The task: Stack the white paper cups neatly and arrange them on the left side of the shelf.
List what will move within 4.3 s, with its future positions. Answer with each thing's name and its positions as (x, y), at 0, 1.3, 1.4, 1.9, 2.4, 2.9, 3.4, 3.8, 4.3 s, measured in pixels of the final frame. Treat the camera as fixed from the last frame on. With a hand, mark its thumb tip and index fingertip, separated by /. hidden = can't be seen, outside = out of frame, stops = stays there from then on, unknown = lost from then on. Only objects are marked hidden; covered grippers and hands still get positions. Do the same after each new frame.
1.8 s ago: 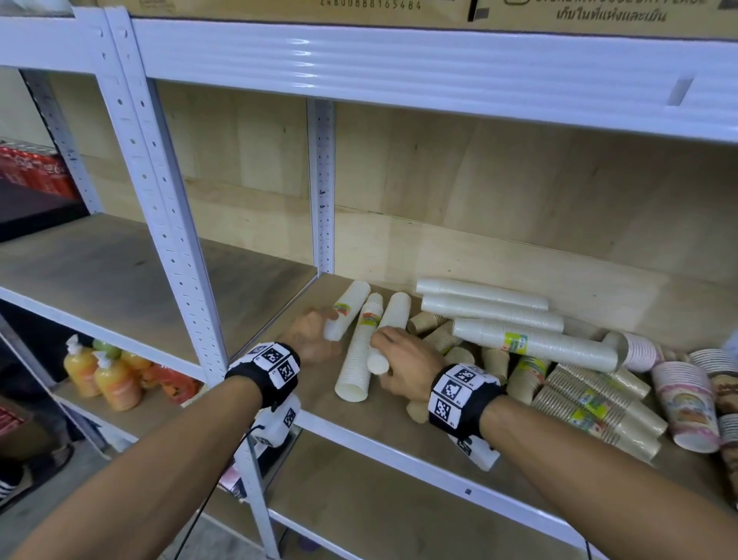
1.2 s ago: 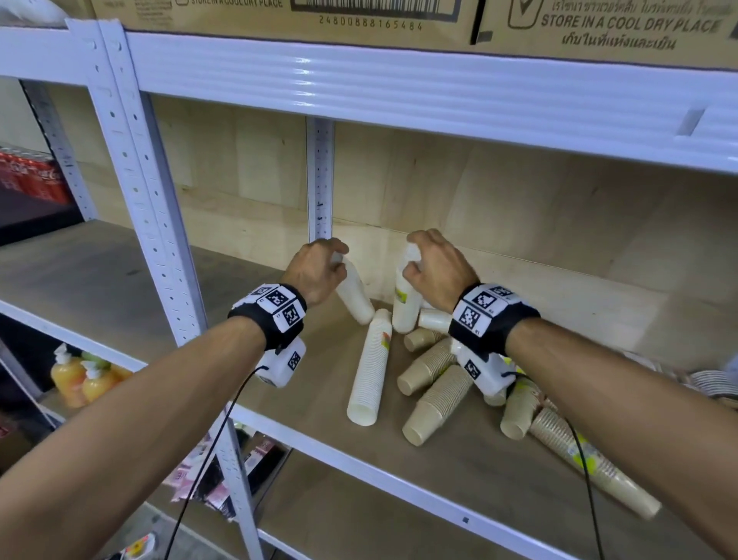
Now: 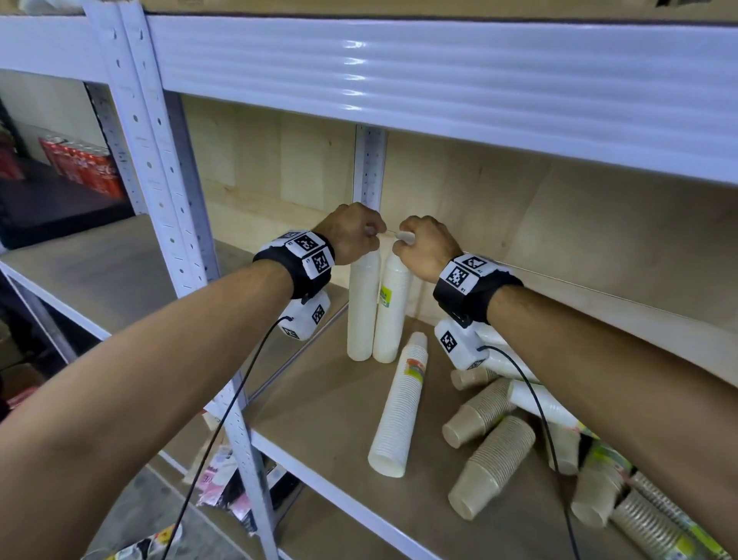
tall stack of white paper cups: (363, 303) (366, 302) (366, 301) (363, 298) (367, 297) (378, 312) stops
tall stack of white paper cups: (553, 410) (553, 410) (553, 410) (553, 410) (553, 410) (553, 410) (553, 410) (690, 498) (699, 499)
left hand: (374, 238)/(384, 231) (381, 235)/(381, 229) (384, 234)/(380, 227) (388, 236)/(377, 229) (385, 231)/(379, 218) (443, 240)/(435, 225) (432, 378)/(418, 345) (423, 420)/(400, 365) (419, 424)/(407, 379)
right hand: (396, 242)/(400, 233) (398, 243)/(399, 235) (392, 242)/(401, 228) (391, 244)/(405, 232) (396, 247)/(409, 226) (458, 289)/(471, 261) (530, 389)/(539, 359) (540, 425)/(548, 384) (547, 417)/(552, 380)

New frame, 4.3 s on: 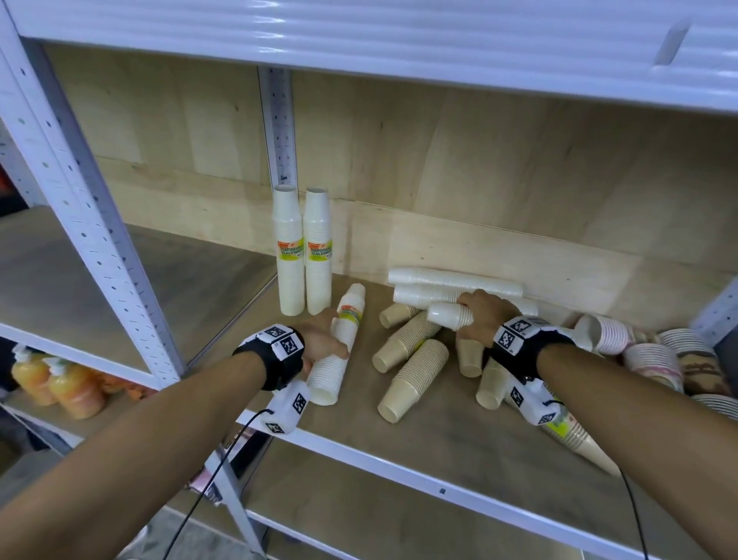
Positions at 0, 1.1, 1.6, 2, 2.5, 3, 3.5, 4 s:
tall stack of white paper cups: (338, 345) (295, 253) (296, 281) (294, 280) (293, 281) (284, 266) stops
tall stack of white paper cups: (502, 324) (336, 261) (323, 279) (322, 279) (322, 280) (311, 267) stops
left hand: (350, 357)/(338, 323) (302, 298)/(287, 261) (297, 318)/(288, 283) (299, 260)/(278, 229) (302, 212)/(293, 214) (286, 194)/(276, 194) (286, 201)/(275, 200) (304, 152)/(291, 146)
right hand: (456, 333)/(458, 304) (324, 226)/(343, 218) (316, 252)/(332, 243) (312, 226)/(329, 217) (313, 217)/(321, 213) (304, 205)/(309, 196) (296, 209)/(307, 198) (320, 186)/(335, 167)

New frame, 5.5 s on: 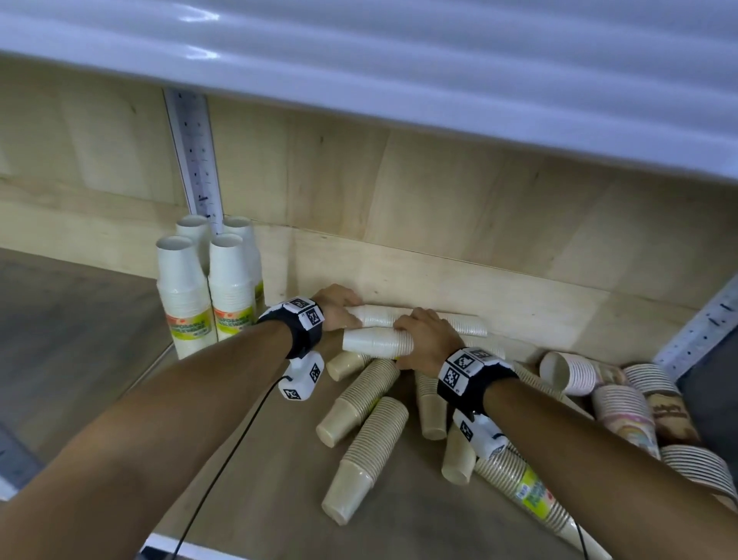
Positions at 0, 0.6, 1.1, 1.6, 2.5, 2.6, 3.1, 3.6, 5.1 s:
tall stack of white paper cups: (415, 319) (414, 311) (399, 290) (253, 357) (123, 431) (124, 434) (125, 430) (136, 415) (152, 408)
tall stack of white paper cups: (415, 344) (431, 350) (482, 345) (341, 496) (112, 513) (97, 534) outside (98, 551) (136, 508)
left hand: (359, 325)/(358, 305) (370, 306)/(368, 290) (376, 223)/(373, 196) (274, 230)/(278, 196) (165, 319)/(175, 285) (172, 309)/(177, 281) (176, 290)/(176, 274) (178, 286)/(185, 275) (180, 289)/(191, 274)
right hand: (397, 363)/(395, 325) (416, 356)/(416, 326) (433, 302)/(451, 263) (313, 305)/(343, 267) (202, 371)/(230, 319) (198, 354)/(231, 310) (197, 287)/(212, 255) (202, 288)/(205, 267) (202, 292)/(214, 267)

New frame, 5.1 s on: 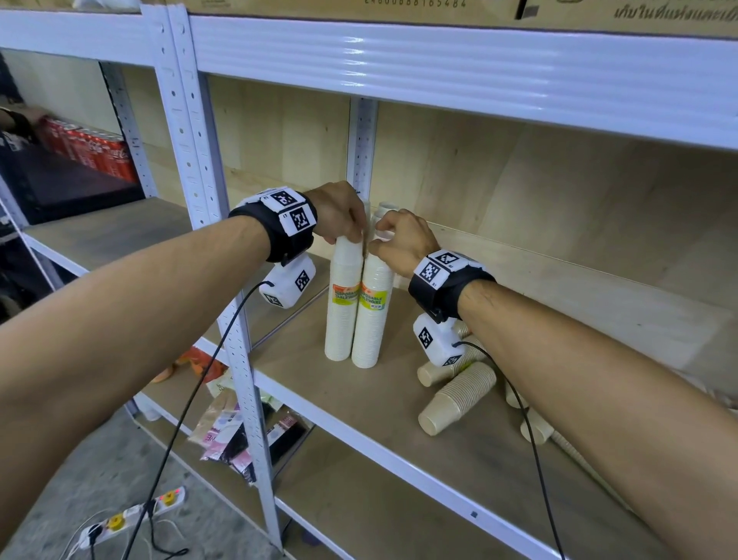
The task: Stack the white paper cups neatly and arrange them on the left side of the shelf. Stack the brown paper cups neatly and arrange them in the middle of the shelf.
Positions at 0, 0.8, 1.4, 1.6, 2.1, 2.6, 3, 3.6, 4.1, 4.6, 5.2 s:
tall stack of white paper cups: (372, 300) (393, 287) stops
stack of brown paper cups: (446, 366) (446, 366) (446, 366) (446, 366) (457, 355) (459, 355) (452, 347) (453, 357) (452, 357) (455, 311) (437, 293)
stack of brown paper cups: (457, 398) (457, 398) (457, 398) (457, 398) (452, 399) (456, 391) (488, 361) (487, 365) (487, 367) (492, 313) (466, 293)
left hand: (359, 236)/(364, 230) (426, 181)/(425, 174) (460, 328)/(463, 316) (441, 361)/(446, 344) (439, 382)/(441, 355) (435, 372)/(443, 348) (456, 323)/(461, 308) (477, 333)/(481, 314) (476, 330)/(481, 317) (474, 272)/(475, 261) (444, 258)/(445, 250)
right hand: (370, 241)/(377, 228) (406, 233)/(409, 206) (469, 355)/(469, 330) (464, 395)/(459, 358) (446, 429)/(441, 379) (452, 409)/(457, 379) (475, 358)/(490, 335) (486, 347)/(501, 330) (485, 334)/(495, 330) (502, 290)/(501, 282) (478, 274)/(470, 258)

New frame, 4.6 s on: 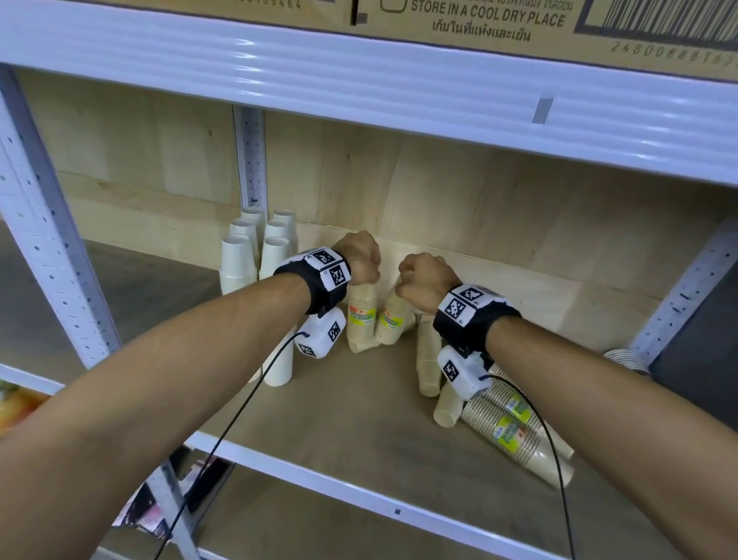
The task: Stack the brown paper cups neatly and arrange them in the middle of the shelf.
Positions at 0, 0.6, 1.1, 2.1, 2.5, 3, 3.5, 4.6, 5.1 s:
stack of brown paper cups: (362, 314) (348, 295) (347, 303) (341, 288) (339, 281) stops
stack of brown paper cups: (394, 312) (373, 292) (368, 298) (364, 290) stops
stack of brown paper cups: (376, 328) (376, 328) (376, 328) (376, 328) (389, 322) (384, 327) (385, 325) (377, 341) (376, 349)
stack of brown paper cups: (429, 358) (429, 358) (429, 358) (429, 358) (421, 346) (416, 347) (418, 341) (408, 354) (405, 359)
left hand: (374, 274)/(376, 262) (348, 263)/(349, 254) (344, 272)/(346, 275) (383, 295)/(384, 278) (388, 330)/(388, 318) (372, 348)/(377, 325) (374, 339)/(380, 320) (393, 311)/(397, 292) (399, 317)/(399, 300)
right hand: (400, 288)/(400, 280) (381, 274)/(373, 259) (375, 281)/(365, 271) (417, 310)/(428, 286) (410, 354)/(433, 329) (408, 367)/(430, 340) (414, 357)/(430, 338) (407, 324)/(410, 310) (405, 328)/(410, 309)

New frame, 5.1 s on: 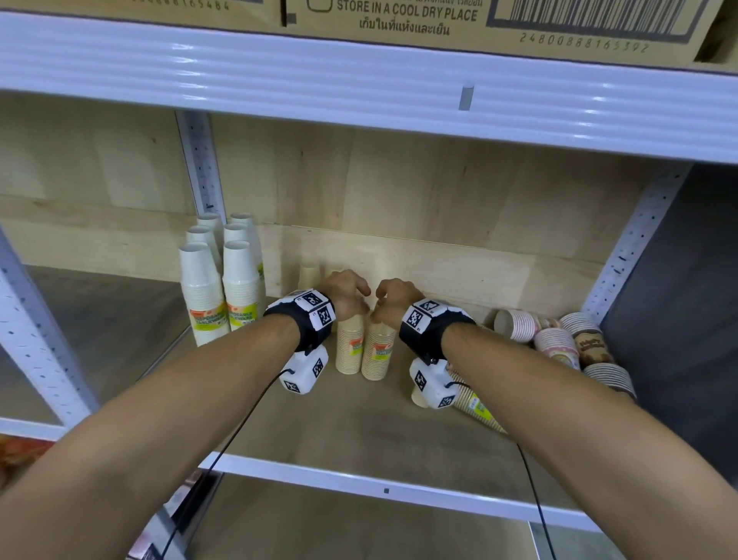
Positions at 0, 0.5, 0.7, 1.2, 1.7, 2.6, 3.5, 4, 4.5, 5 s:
stack of brown paper cups: (349, 339) (351, 340) (351, 340) (350, 338) (316, 315) (307, 317) stops
stack of brown paper cups: (378, 345) (382, 342) (381, 341) (378, 340) (345, 312) (329, 308) (340, 314) stops
stack of brown paper cups: (427, 378) (427, 378) (427, 378) (427, 378) (427, 378) (427, 378) (427, 378) (435, 371) (436, 367) (420, 342)
long stack of brown paper cups: (479, 406) (479, 406) (479, 406) (479, 406) (479, 406) (479, 406) (479, 406) (483, 403) (482, 408) (470, 381)
left hand: (369, 306)/(368, 290) (361, 305)/(365, 291) (368, 302)/(362, 289) (356, 301)/(364, 292) (321, 275)/(326, 273) (312, 273)/(310, 282) (433, 337)/(427, 328) (445, 385)/(435, 356) (427, 396)/(428, 357) (408, 333)/(409, 322)
right hand: (375, 316)/(379, 297) (375, 312)/(388, 303) (379, 315)/(380, 295) (378, 311)/(384, 299) (350, 293)/(352, 281) (335, 294)/(332, 281) (455, 355)/(463, 347) (493, 420)/(502, 400) (491, 432)/(503, 402) (480, 384)/(493, 362)

